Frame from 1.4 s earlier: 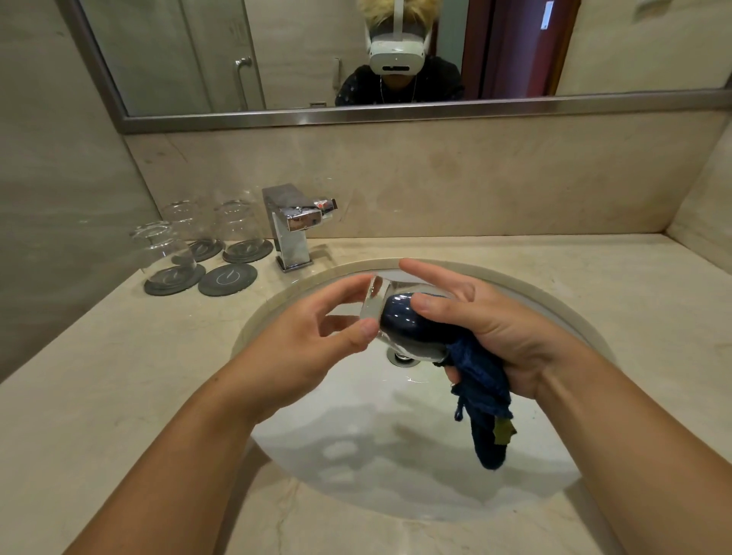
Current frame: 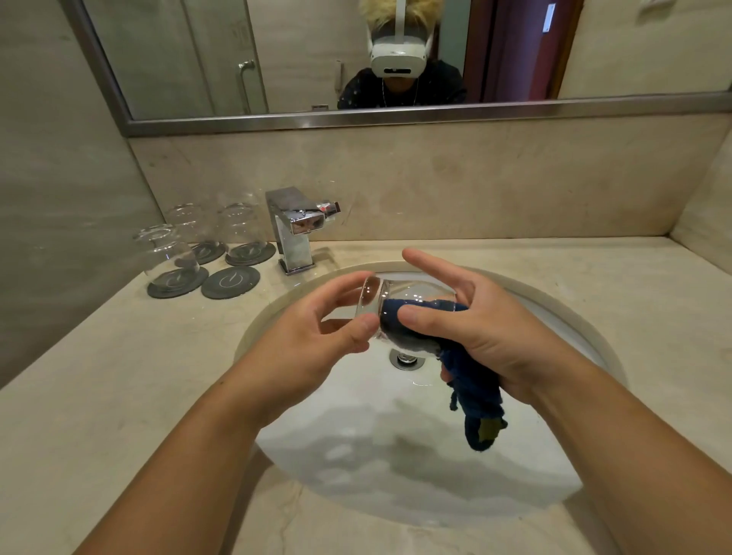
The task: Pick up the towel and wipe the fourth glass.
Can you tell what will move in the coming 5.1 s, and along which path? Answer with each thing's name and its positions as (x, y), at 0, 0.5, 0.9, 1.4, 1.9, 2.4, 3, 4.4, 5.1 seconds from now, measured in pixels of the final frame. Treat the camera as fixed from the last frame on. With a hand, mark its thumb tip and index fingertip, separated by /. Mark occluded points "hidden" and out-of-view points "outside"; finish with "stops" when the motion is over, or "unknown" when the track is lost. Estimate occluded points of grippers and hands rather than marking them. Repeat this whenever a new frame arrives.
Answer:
left hand: (378, 312)/(374, 274) (371, 288)/(374, 276) (380, 332)/(381, 266) (367, 300)/(383, 284) (375, 313)/(383, 265) (382, 322)/(381, 267) (380, 305)/(376, 273) (370, 305)/(373, 269) (373, 294)/(379, 286)
right hand: (394, 318)/(400, 245) (396, 319)/(400, 248) (398, 317)/(401, 251) (386, 328)/(392, 256) (404, 318)/(398, 254) (406, 309)/(404, 249) (395, 336)/(399, 252) stops

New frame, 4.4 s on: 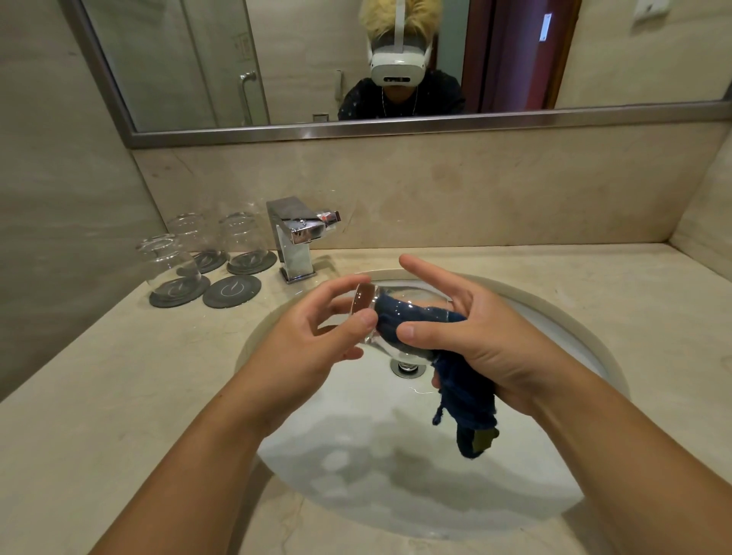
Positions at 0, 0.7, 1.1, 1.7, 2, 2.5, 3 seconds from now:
clear drinking glass: (399, 323) (400, 322) (399, 320) (355, 299) (250, 265) (216, 265) (228, 268)
dark blue towel: (457, 372) (459, 371) (461, 374) (465, 345) (432, 384) (405, 394) (403, 394)
left hand: (371, 315)/(374, 278) (374, 304)/(379, 295) (372, 328)/(372, 274) (335, 299)/(322, 257) (255, 254)/(227, 230) (222, 244)/(197, 222) (237, 250)/(218, 229)
right hand: (394, 340)/(397, 258) (395, 343)/(396, 255) (413, 325)/(399, 255) (446, 258)/(443, 248) (385, 307)/(388, 281) (361, 347)/(355, 326) (365, 346)/(359, 328)

